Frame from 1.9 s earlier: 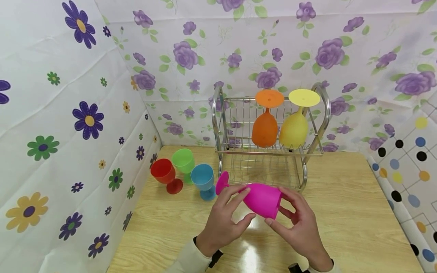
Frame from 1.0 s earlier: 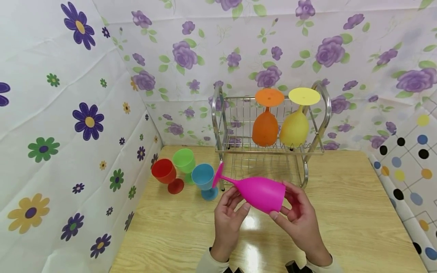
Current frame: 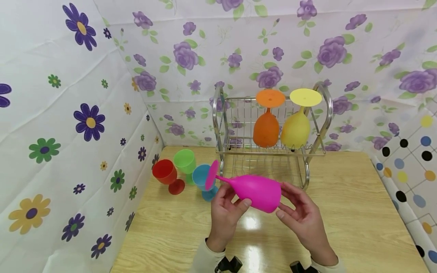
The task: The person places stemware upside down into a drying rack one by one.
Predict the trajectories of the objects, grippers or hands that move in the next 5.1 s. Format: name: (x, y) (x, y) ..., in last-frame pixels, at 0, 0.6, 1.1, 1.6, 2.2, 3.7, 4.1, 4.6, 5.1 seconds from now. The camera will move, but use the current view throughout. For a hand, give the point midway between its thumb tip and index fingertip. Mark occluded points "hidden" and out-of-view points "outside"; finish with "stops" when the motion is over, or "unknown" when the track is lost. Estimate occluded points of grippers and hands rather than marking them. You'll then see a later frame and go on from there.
pink plastic goblet: (250, 190) (237, 171) (228, 149) (227, 132) (233, 122) (239, 126) stops
left hand: (242, 187) (230, 168) (222, 148) (221, 131) (228, 118) (236, 124) (234, 124) (223, 134) (204, 153)
right hand: (276, 195) (287, 191) (292, 185) (298, 179) (301, 175) stops

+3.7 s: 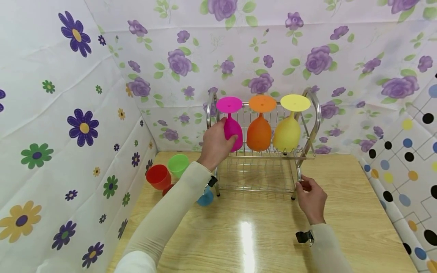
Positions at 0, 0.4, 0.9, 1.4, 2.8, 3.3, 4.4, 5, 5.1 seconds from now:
blue plastic goblet: (206, 196) (206, 196) (206, 196) (206, 196) (202, 181) (203, 181) (213, 181) (223, 185) (227, 186)
left hand: (229, 128) (228, 128) (216, 138) (198, 157) (198, 184) (199, 186) (208, 189) (219, 191) (223, 192)
right hand: (294, 177) (294, 177) (294, 177) (294, 177) (294, 176) (295, 176) (295, 176) (286, 181) (282, 183)

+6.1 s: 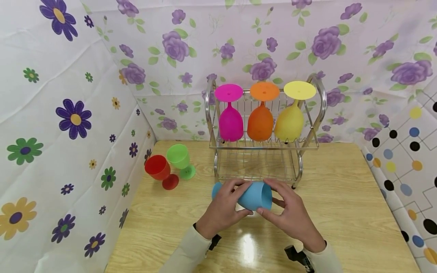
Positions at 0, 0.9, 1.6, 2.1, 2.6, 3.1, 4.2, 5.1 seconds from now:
blue plastic goblet: (252, 196) (253, 190) (252, 189) (250, 191) (253, 186) (253, 183) (265, 174) (278, 164)
left hand: (249, 196) (237, 190) (238, 187) (241, 185) (245, 180) (245, 177) (263, 170) (276, 160)
right hand: (257, 192) (268, 189) (270, 187) (268, 188) (278, 184) (289, 177) (296, 167) (297, 167)

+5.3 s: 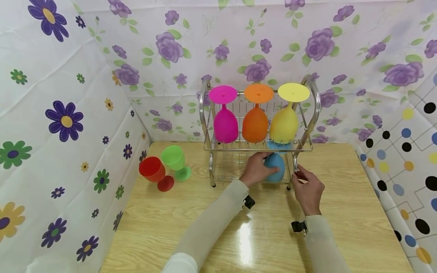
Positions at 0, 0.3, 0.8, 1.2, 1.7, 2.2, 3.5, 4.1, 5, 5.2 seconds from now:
left hand: (273, 160) (275, 161) (276, 164) (269, 163) (259, 167) (228, 171) (150, 177) (153, 171) stops

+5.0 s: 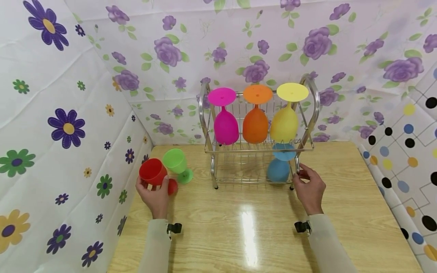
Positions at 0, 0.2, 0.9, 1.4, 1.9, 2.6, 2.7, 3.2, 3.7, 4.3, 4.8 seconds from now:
red plastic goblet: (155, 174) (156, 174) (194, 184) (222, 191) (243, 200) (251, 202) (251, 199) (249, 192) (249, 195) (246, 192) (244, 183)
left hand: (154, 173) (155, 173) (192, 182) (220, 190) (242, 199) (251, 201) (250, 199) (233, 200) (236, 193) (238, 188) (238, 180)
right hand: (293, 167) (293, 167) (294, 171) (281, 180) (260, 194) (254, 199) (256, 197) (264, 190) (266, 189) (266, 187) (279, 180)

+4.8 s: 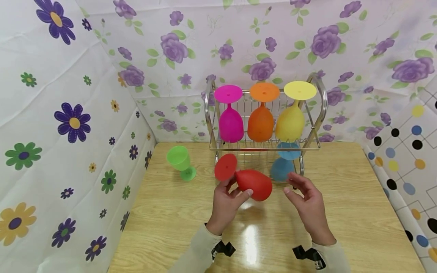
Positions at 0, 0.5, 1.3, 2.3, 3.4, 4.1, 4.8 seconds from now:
red plastic goblet: (249, 182) (251, 180) (254, 172) (258, 162) stops
left hand: (243, 178) (248, 175) (252, 168) (256, 160) (238, 162) (198, 170) (176, 165)
right hand: (284, 180) (293, 171) (297, 166) stops

